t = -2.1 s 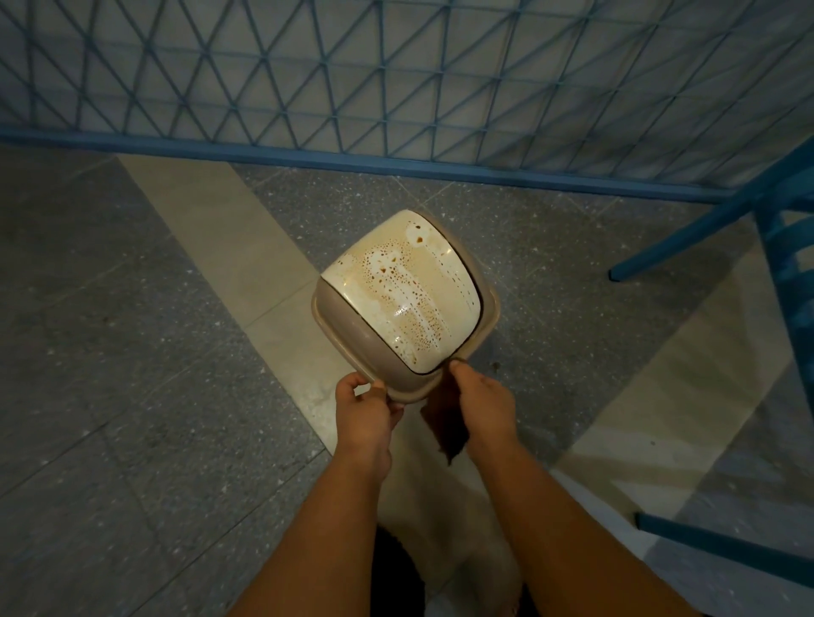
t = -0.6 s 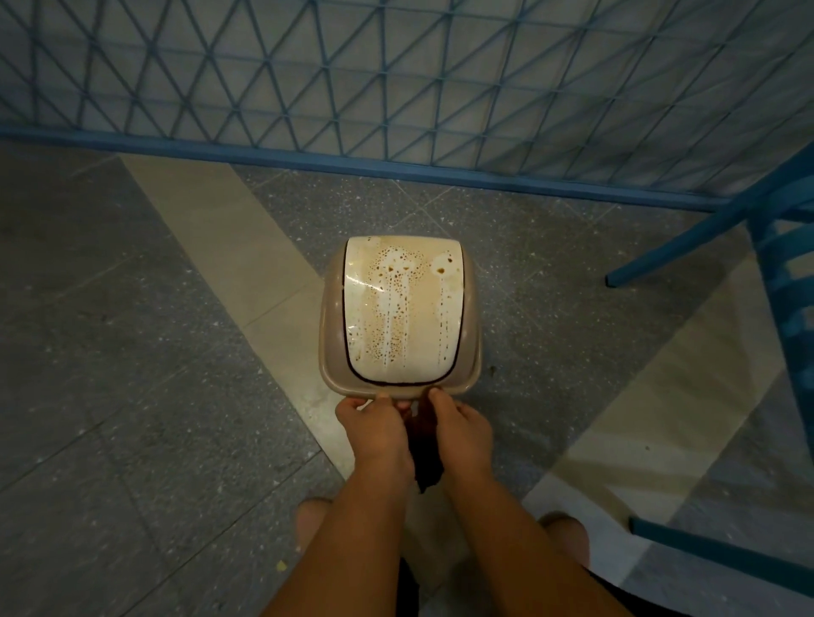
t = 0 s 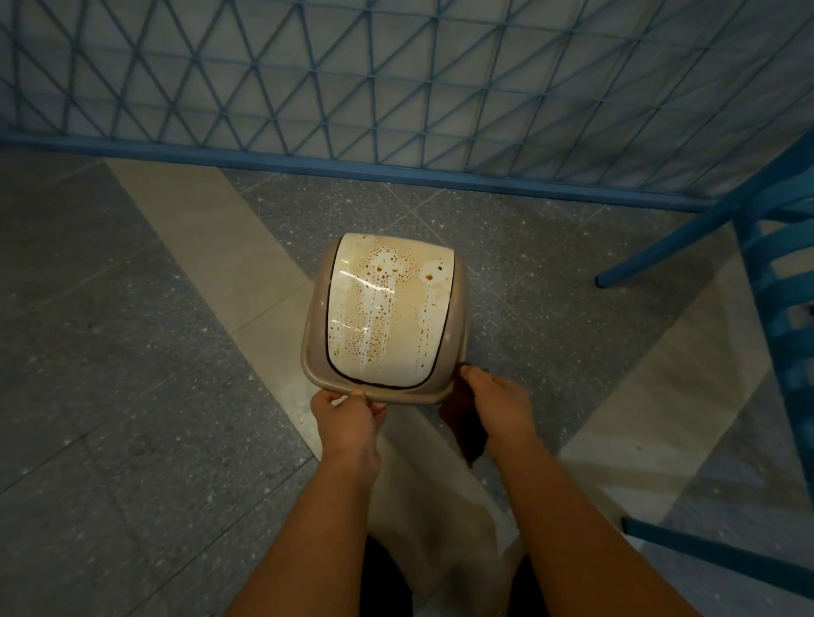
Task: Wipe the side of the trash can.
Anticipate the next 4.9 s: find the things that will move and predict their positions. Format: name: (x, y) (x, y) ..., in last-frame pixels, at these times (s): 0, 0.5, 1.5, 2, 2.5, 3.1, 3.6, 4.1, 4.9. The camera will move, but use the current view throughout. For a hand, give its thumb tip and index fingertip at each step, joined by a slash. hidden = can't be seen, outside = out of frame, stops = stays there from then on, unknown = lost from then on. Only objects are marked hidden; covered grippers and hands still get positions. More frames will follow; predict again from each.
brown trash can with cream swing lid: (387, 318) (376, 314) (378, 315) (382, 312) (385, 321) (360, 343) (360, 341) stops
dark brown cloth: (463, 417) (411, 453) (414, 455) (465, 358) (430, 464) (450, 412) (417, 294) (418, 376) (418, 419)
left hand: (368, 394)/(347, 380) (374, 394)/(359, 385) (375, 394)/(363, 383) (373, 390)/(365, 381) (391, 406)/(383, 397) (412, 416)/(412, 398) (403, 411)/(394, 395) (403, 416)/(398, 394) (402, 415)/(402, 411)
right hand: (461, 367)/(460, 377) (413, 398)/(407, 410) (411, 402)/(411, 414) (461, 314)/(461, 329) (430, 408)/(424, 417) (452, 383)/(457, 375) (407, 292)/(411, 283) (415, 380)/(416, 369) (416, 414)/(415, 406)

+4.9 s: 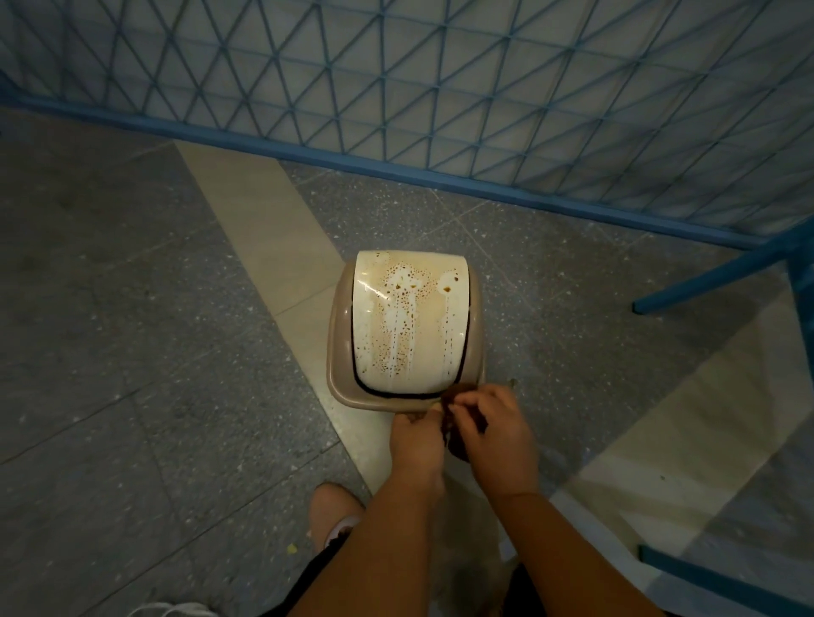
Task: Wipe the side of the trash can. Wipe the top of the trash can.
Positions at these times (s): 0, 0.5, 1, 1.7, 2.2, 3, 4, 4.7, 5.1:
brown trash can with cream swing lid: (407, 329) (407, 332) (406, 330) (405, 335) (407, 336) (406, 333) (408, 332) (408, 341) (385, 365)
dark brown cloth: (458, 413) (432, 422) (420, 425) (414, 339) (481, 314) (463, 323) (459, 289) (486, 318) (472, 378)
left hand: (441, 409)/(439, 406) (375, 413)/(378, 409) (374, 412)/(378, 410) (345, 400)/(325, 403) (433, 321)/(417, 254) (437, 329)/(420, 257) (431, 333)/(421, 258) (417, 348)/(413, 262) (442, 367)/(403, 283)
right hand: (457, 408)/(456, 401) (433, 426)/(435, 405) (407, 433)/(402, 407) (421, 336)/(415, 297) (488, 302)/(482, 277) (460, 353)/(457, 312) (458, 314)/(453, 288) (491, 282)/(471, 270) (468, 378)/(460, 347)

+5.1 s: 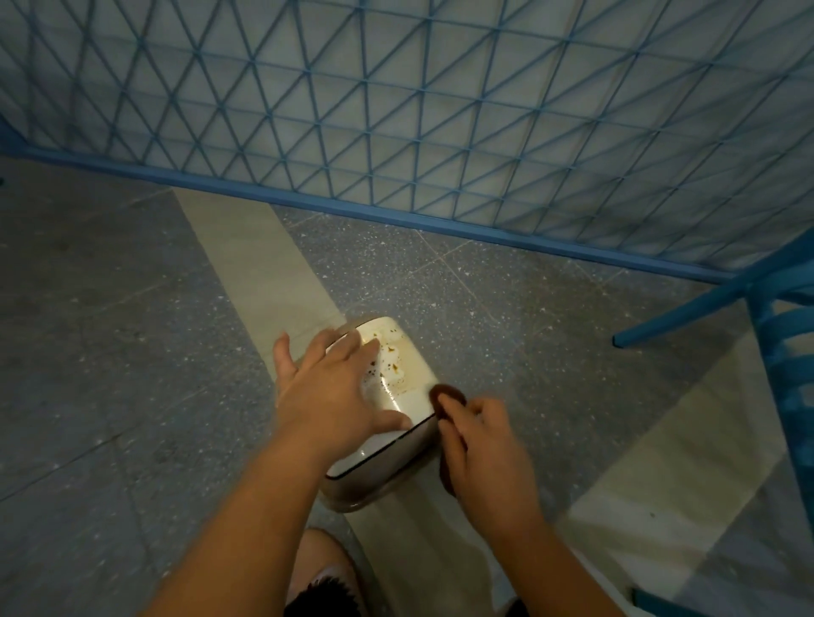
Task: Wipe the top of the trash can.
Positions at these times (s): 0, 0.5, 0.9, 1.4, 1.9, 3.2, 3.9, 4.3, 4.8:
dark brown cloth: (446, 420) (429, 439) (439, 456) (433, 412) (417, 361) (416, 368) (429, 456) (410, 365) (421, 464)
left hand: (416, 410)/(380, 329) (415, 421)/(382, 327) (412, 423)/(381, 328) (412, 422)/(380, 328) (412, 420)/(376, 325) (409, 419)/(370, 323) (395, 439)/(370, 331) (387, 430)/(371, 336) (388, 430)/(369, 336)
right hand: (442, 421)/(436, 389) (432, 428)/(418, 399) (451, 425)/(440, 399) (438, 400)/(429, 375) (427, 371)/(418, 354) (423, 375)/(415, 358) (427, 425)/(426, 409) (416, 361)/(412, 344) (421, 437)/(414, 418)

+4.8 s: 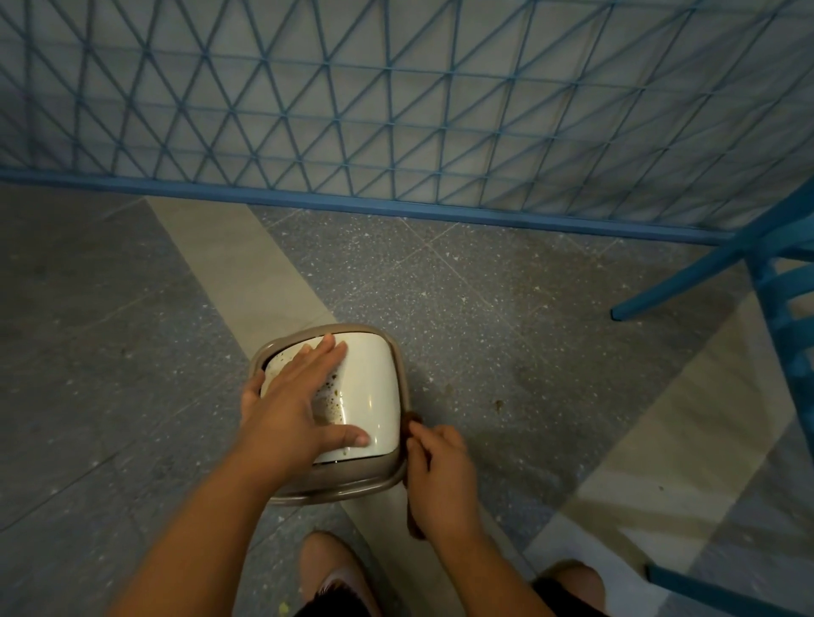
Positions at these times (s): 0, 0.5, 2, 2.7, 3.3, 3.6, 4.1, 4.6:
brown trash can with cream swing lid: (331, 411) (324, 411) (312, 420) (324, 431) (358, 419) (364, 412) (362, 409) (362, 403)
dark brown cloth: (413, 464) (415, 419) (361, 403) (421, 397) (404, 381) (426, 410) (394, 380) (363, 370)
left hand: (372, 434)/(346, 337) (373, 432)/(344, 335) (375, 428)/(324, 335) (358, 459)/(297, 366) (352, 445)/(326, 359) (326, 431)/(297, 403) (360, 437)/(297, 381) (352, 435)/(291, 376)
right hand: (411, 437)/(404, 416) (416, 390)/(403, 375) (367, 432)/(350, 413) (412, 362)/(401, 345) (417, 386)/(401, 370) (423, 402)/(414, 375) (408, 401)/(393, 380) (374, 376)/(359, 363)

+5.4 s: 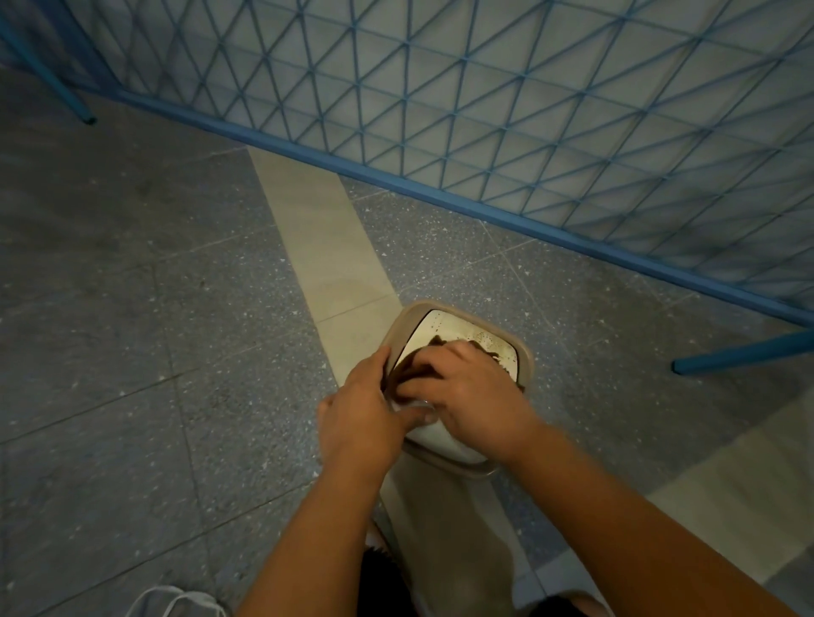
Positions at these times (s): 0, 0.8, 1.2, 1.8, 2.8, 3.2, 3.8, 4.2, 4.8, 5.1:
brown trash can with cream swing lid: (455, 385) (453, 386) (464, 406) (463, 406) (466, 406) (472, 407) (464, 406) (461, 409) (477, 413) (478, 409)
dark brown cloth: (420, 365) (504, 361) (512, 429) (521, 432) (504, 365) (443, 387) (444, 329) (465, 369) (480, 443) (498, 390)
left hand: (434, 405)/(393, 343) (436, 401)/(389, 334) (427, 392)/(405, 357) (465, 405)/(415, 345) (464, 410)/(425, 337) (477, 443)/(404, 322) (471, 436)/(414, 346) (471, 433)/(406, 374) (448, 370)/(414, 345) (451, 368)/(425, 332)
right hand: (420, 399)/(399, 386) (513, 359)/(499, 344) (514, 421)/(513, 394) (530, 421)/(521, 397) (504, 378)/(500, 351) (439, 426)/(422, 404) (460, 344)/(429, 318) (464, 389)/(454, 362) (482, 483)/(456, 459) (504, 419)/(487, 387)

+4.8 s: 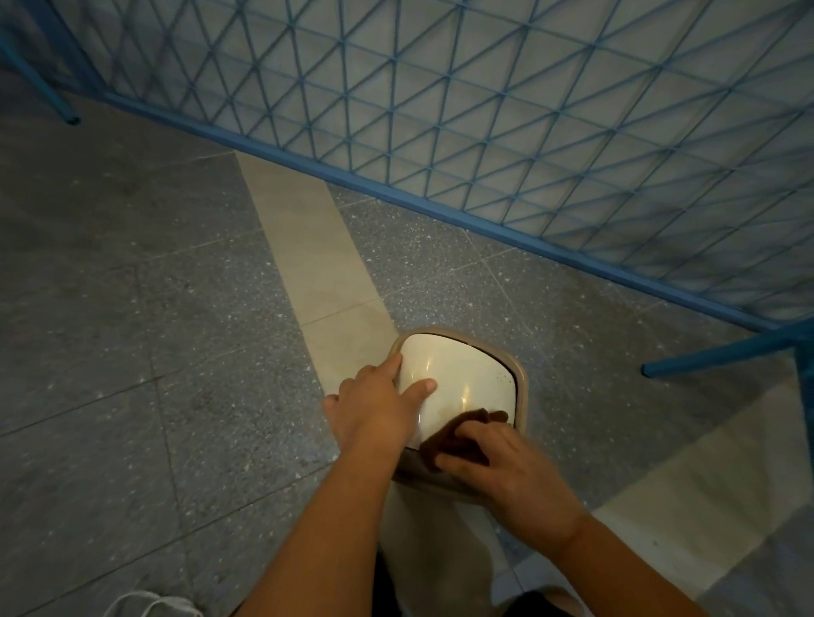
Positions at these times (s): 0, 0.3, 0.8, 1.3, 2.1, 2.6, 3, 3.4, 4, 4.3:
brown trash can with cream swing lid: (455, 408) (456, 405) (462, 407) (462, 407) (472, 413) (482, 415) (479, 413) (478, 413) (484, 412) (489, 418)
dark brown cloth: (458, 436) (475, 387) (493, 383) (498, 400) (517, 471) (531, 476) (515, 474) (537, 437) (535, 461) (542, 483)
left hand: (428, 368)/(396, 345) (431, 366)/(407, 332) (458, 394)/(409, 336) (453, 394)/(408, 338) (459, 389)/(418, 340) (478, 406)/(438, 337) (473, 405)/(434, 336) (472, 403)/(431, 336) (478, 401)/(439, 335) (485, 410)/(443, 331)
right hand: (459, 475)/(435, 452) (481, 413)/(465, 384) (494, 398)/(490, 368) (511, 390)/(499, 385) (520, 491)/(504, 451) (535, 484)/(539, 447) (510, 512)/(507, 454) (536, 469)/(535, 418) (502, 481)/(507, 451) (548, 490)/(555, 446)

